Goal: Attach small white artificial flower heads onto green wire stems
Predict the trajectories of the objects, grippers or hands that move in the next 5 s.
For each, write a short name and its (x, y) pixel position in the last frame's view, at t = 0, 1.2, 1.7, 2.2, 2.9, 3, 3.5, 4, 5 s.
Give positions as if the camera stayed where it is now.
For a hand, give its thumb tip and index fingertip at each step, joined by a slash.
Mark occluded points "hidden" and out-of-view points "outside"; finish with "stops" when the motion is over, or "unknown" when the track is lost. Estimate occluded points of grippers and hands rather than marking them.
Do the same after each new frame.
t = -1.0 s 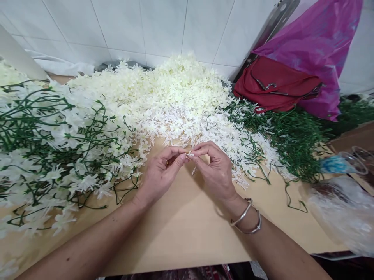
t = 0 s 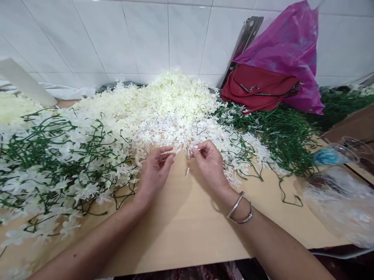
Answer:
small white flower head: (195, 148) (195, 143) (237, 129) (196, 134) (200, 123) (188, 126) (211, 127) (188, 136) (183, 144)
tangle of green stems and white flowers: (240, 152) (240, 152) (219, 150) (199, 148) (177, 161) stops
left hand: (175, 154)/(172, 149) (190, 146)/(184, 156) (169, 144)/(169, 139) (170, 147)/(174, 141) (186, 149)/(188, 139) (185, 148)/(186, 142) (168, 135)/(166, 132) (178, 140)/(177, 136) (181, 143)/(181, 144)
right hand: (192, 148)/(196, 150) (192, 143)/(198, 147) (235, 129)/(238, 131) (194, 135)/(196, 136) (195, 125)/(205, 128) (186, 127)/(195, 131) (206, 128)/(212, 130) (185, 137)/(190, 137) (180, 142)/(187, 144)

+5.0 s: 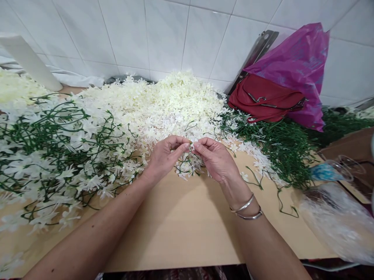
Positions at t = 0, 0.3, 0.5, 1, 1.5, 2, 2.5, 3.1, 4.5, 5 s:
small white flower head: (192, 145) (190, 146) (192, 146) (180, 179) (191, 165) (182, 181) (179, 184) (179, 182) (179, 194) (179, 194)
green wire stem: hidden hidden hidden (168, 191) (169, 188) (168, 202) (168, 200) (168, 206) (164, 199) (165, 202)
left hand: (191, 145)/(189, 145) (189, 146)/(188, 146) (191, 144)/(191, 143) (173, 185)/(178, 185) (169, 182)/(174, 174) (173, 186)/(172, 188) (175, 188)/(174, 189) (176, 185)/(176, 193) (166, 178)/(166, 182) (170, 181)/(171, 185)
right hand: (192, 143)/(196, 146) (190, 143)/(194, 147) (194, 142)/(197, 145) (176, 182)/(181, 182) (191, 164)/(193, 165) (181, 181)/(182, 181) (178, 183)/(181, 184) (177, 181)/(180, 182) (178, 188)/(180, 183) (179, 193)/(180, 198)

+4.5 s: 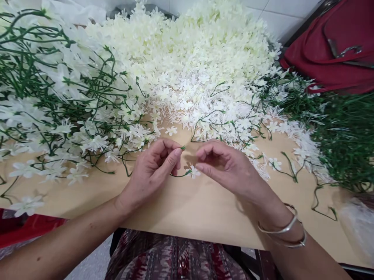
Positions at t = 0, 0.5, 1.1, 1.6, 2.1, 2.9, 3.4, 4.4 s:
small white flower head: (194, 171) (194, 171) (197, 159) (197, 157) (197, 156) (191, 157) (193, 155) (196, 168)
green wire stem: (175, 174) (177, 178) (180, 178) (182, 177) (182, 180) (178, 181) (177, 177) (182, 183)
left hand: (180, 151)/(179, 155) (185, 155)/(185, 160) (186, 160)/(186, 161) (189, 164)/(190, 163) (188, 162)/(188, 163) (187, 162)/(187, 167) (184, 158)/(187, 161) (188, 165)/(189, 168)
right hand: (194, 165)/(197, 160) (194, 170)/(194, 176) (197, 160)/(200, 160) (200, 160)/(201, 166) (202, 161)/(195, 164) (195, 162)/(191, 167) (203, 154)/(201, 144) (198, 164)/(196, 168)

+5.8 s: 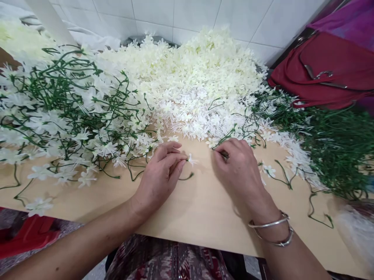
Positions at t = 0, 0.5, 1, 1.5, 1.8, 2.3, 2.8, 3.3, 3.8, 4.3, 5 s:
small white flower head: (191, 159) (194, 165) (194, 165) (194, 165) hidden hidden hidden (210, 161) (208, 171) (208, 173) (208, 175)
green wire stem: (181, 177) (170, 176) (170, 176) (170, 176) (170, 176) (170, 176) (182, 171) (196, 165) (192, 162) (186, 175) (184, 179)
white six-petal flower head: (173, 139) (181, 143) (192, 147) (193, 149) (194, 155) (196, 156) (215, 140) (218, 138) (199, 162) (197, 162) (194, 161)
white plastic stamen piece: hidden (228, 168) (228, 165) (198, 151) hidden hidden hidden hidden hidden hidden hidden
tangle of green stems and white flowers: (225, 140) (238, 145) (240, 144) hidden hidden hidden hidden hidden hidden hidden hidden
left hand: (181, 161)/(187, 158) (175, 151)/(184, 142) (193, 153)/(193, 143) (191, 150)/(188, 146) (194, 154)/(192, 147) (196, 156)/(196, 155) (200, 187)/(192, 180) (194, 174)/(192, 176) (194, 165)/(192, 157) (193, 164)/(193, 161) (192, 162)/(192, 162)
right hand: (220, 151)/(216, 156) (244, 146)/(240, 143) (232, 168)/(230, 173) (194, 150)/(198, 151) (194, 156)/(204, 155) (195, 156)/(200, 144) (213, 140)/(219, 143) (217, 137)/(217, 137) (201, 159)/(202, 157) (196, 161)/(201, 161) (191, 161)/(198, 160)

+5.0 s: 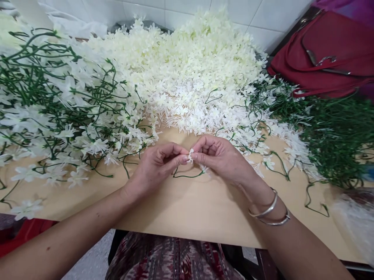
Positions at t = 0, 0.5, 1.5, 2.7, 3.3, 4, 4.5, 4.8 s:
small white flower head: (206, 170) (198, 171) (201, 174) hidden hidden hidden hidden hidden
green wire stem: (180, 175) (180, 172) (180, 174) (107, 167) hidden hidden hidden hidden
white six-petal flower head: (191, 156) (193, 156) (193, 154) (116, 125) hidden hidden hidden hidden
green wire stem: hidden hidden hidden hidden (220, 142) (197, 134) (191, 161) (187, 159)
left hand: (189, 157)/(188, 157) (188, 157)/(188, 160) (189, 156)/(187, 161) (138, 111)/(159, 111) (189, 150)/(206, 161) (198, 133)/(197, 142) (202, 143)/(199, 148) (202, 141)/(198, 148)
right hand: (187, 156)/(195, 155) (191, 155)/(197, 153) (192, 151)/(194, 150) (213, 129)/(203, 136) (213, 138)/(217, 143) (193, 145)/(198, 150) (210, 138)/(207, 140) (208, 135)/(205, 141)

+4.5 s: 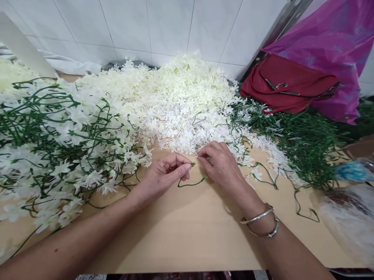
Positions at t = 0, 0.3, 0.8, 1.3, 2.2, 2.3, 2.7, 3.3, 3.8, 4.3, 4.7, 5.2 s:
white plastic stamen piece: hidden hidden (193, 156) (193, 158) (210, 146) (209, 148) (207, 150) (204, 151) (208, 142) (199, 153) hidden hidden
small white flower head: hidden hidden hidden hidden hidden hidden hidden hidden (177, 137) (195, 148) (198, 153) (196, 156)
left hand: (192, 166)/(191, 170) (192, 164)/(189, 170) (190, 160)/(187, 163) (189, 163)/(186, 166) (190, 174)/(191, 175) (192, 174)/(194, 171) (178, 160)/(184, 158) (175, 146)/(177, 142) (178, 133)/(179, 135) (201, 151)/(195, 148) (201, 151)/(199, 154) (196, 155)/(187, 149)
right hand: (201, 156)/(198, 159) (198, 155)/(196, 161) (197, 157)/(194, 153) (195, 159)/(197, 158) (204, 146)/(208, 148) (204, 146)/(208, 148) (204, 150)/(204, 153) (202, 149)/(200, 152) (203, 143)/(203, 142) (200, 155)/(200, 156) (205, 155)/(205, 156) (196, 159)/(200, 157)

